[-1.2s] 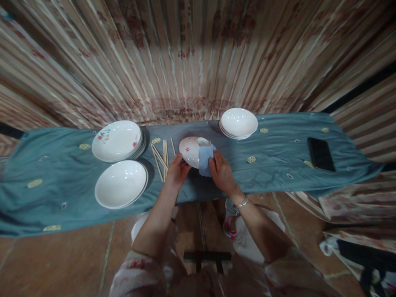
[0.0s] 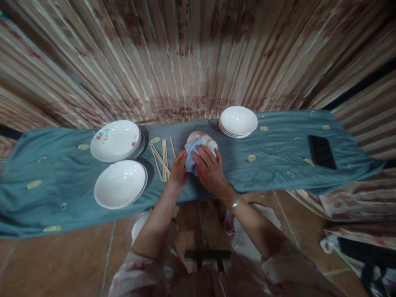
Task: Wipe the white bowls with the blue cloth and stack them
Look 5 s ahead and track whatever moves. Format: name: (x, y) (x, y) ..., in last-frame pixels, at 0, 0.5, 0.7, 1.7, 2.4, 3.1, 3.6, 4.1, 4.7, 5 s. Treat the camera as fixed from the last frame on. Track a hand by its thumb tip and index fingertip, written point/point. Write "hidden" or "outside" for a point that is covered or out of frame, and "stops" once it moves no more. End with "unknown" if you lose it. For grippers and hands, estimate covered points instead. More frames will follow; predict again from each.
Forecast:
red-rimmed floral white bowl: hidden (202, 151) (202, 151) (197, 152) (196, 151) (195, 150) (199, 148) (209, 149) (210, 153) (210, 154)
blue cloth: (194, 155) (205, 148) (207, 148) (214, 150) (207, 161) (201, 164) (195, 158) (201, 154) (207, 150) (213, 150)
right hand: (198, 165)/(190, 154) (209, 148)/(204, 138) (213, 144)/(207, 136) (218, 146)/(214, 152) (211, 163)/(211, 152) (203, 175)/(203, 160) (201, 174)/(192, 161) (206, 165)/(199, 151) (213, 157)/(208, 142) (219, 152)/(214, 138)

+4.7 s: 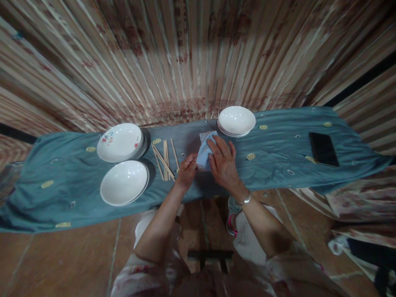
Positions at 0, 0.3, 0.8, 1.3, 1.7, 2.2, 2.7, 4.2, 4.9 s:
red-rimmed floral white bowl: (208, 152) (208, 153) (209, 153) (204, 152) (197, 153) stops
blue cloth: (205, 149) (211, 149) (221, 150) (220, 150) (214, 153) (208, 157) (201, 159) (199, 157) (204, 159)
left hand: (202, 159)/(202, 159) (201, 159)/(202, 161) (200, 159)/(200, 162) (195, 155)/(192, 158) (188, 153)/(186, 155) (184, 152)/(185, 152) (181, 153)/(184, 148) (189, 153)/(187, 155) (188, 153)/(186, 155)
right hand: (211, 155)/(206, 141) (217, 150)/(212, 137) (224, 142)/(218, 138) (222, 144)/(216, 145) (216, 148)/(210, 149) (210, 158)/(211, 149) (200, 168)/(206, 152) (204, 157)/(201, 144) (208, 159)/(205, 148)

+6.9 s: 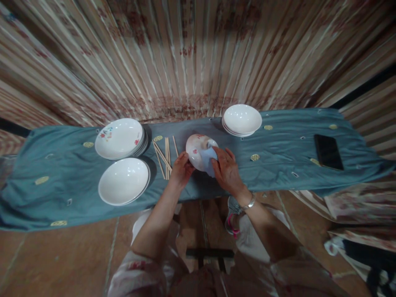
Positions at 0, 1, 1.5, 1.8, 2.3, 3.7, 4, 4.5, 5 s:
blue cloth: (210, 159) (209, 157) (209, 159) (210, 159) (208, 158) (210, 161) (199, 160) (200, 156) (204, 148)
right hand: (213, 160)/(209, 148) (212, 156)/(210, 144) (213, 159)/(210, 146) (213, 161)/(210, 149) (211, 161)/(208, 148) (213, 163)/(210, 149) (203, 169)/(196, 155) (204, 156)/(199, 144) (209, 145)/(204, 138)

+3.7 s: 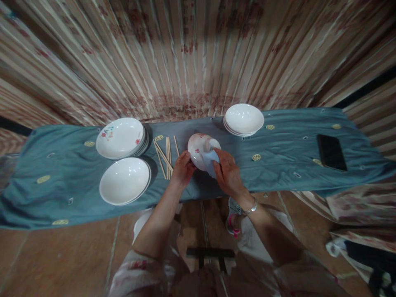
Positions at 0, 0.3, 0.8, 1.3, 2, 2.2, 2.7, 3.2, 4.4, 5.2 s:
red-rimmed floral white bowl: (203, 151) (203, 149) (202, 149) (202, 151) (202, 152) (202, 152) (203, 153) (204, 152) (218, 139) (247, 112)
blue cloth: (211, 161) (200, 160) (201, 156) (205, 148) (219, 151) (218, 155) (215, 166) (217, 158) (230, 163) (244, 139)
left hand: (193, 150)/(191, 153) (194, 151)/(191, 154) (196, 150)/(194, 154) (195, 150)/(194, 154) (194, 151)/(192, 154) (192, 151)/(191, 154) (192, 152)/(191, 154) (194, 152)/(193, 152) (196, 151)/(191, 148) (231, 122)/(226, 114)
right hand: (214, 163)/(211, 149) (204, 169)/(197, 155) (205, 155)/(200, 143) (210, 145)/(205, 138) (224, 149)/(219, 151) (223, 154)/(218, 150) (218, 169)/(220, 150) (216, 167)/(218, 149) (229, 150)/(227, 156) (249, 125)/(248, 137)

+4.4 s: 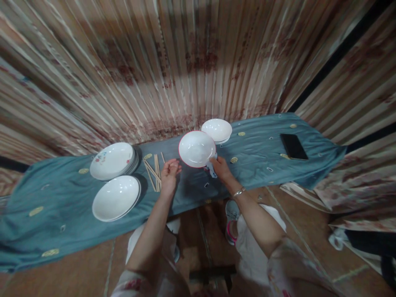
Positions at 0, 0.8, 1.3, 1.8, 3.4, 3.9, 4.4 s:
red-rimmed floral white bowl: (197, 149) (215, 126) (216, 128) stops
blue cloth: (212, 168) (219, 146) (222, 146) (222, 149) (154, 209) (148, 210) hidden
plain white bowl: (116, 198) (116, 198) (116, 198) (116, 198) (117, 199) (110, 199) (138, 169)
left hand: (179, 162)/(175, 161) (206, 135)/(201, 129) (204, 135)/(203, 132) unknown
right hand: (208, 157)/(208, 163) (220, 135)/(221, 144) (222, 135)/(225, 145) (217, 138)/(220, 147) (144, 207)/(139, 183) (136, 210)/(131, 184) unknown

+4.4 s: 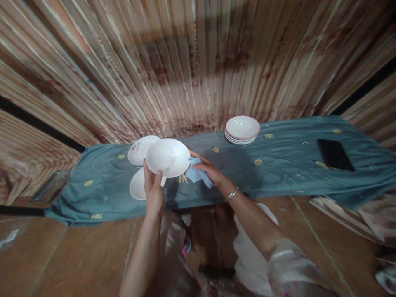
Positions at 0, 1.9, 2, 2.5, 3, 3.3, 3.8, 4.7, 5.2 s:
blue cloth: hidden (210, 165) (209, 165) (203, 167) (202, 155) (205, 150) (210, 151) (207, 166) (202, 163)
plain white bowl: (168, 158) (208, 161) stops
left hand: (162, 168)/(144, 157) (200, 162)/(197, 154) stops

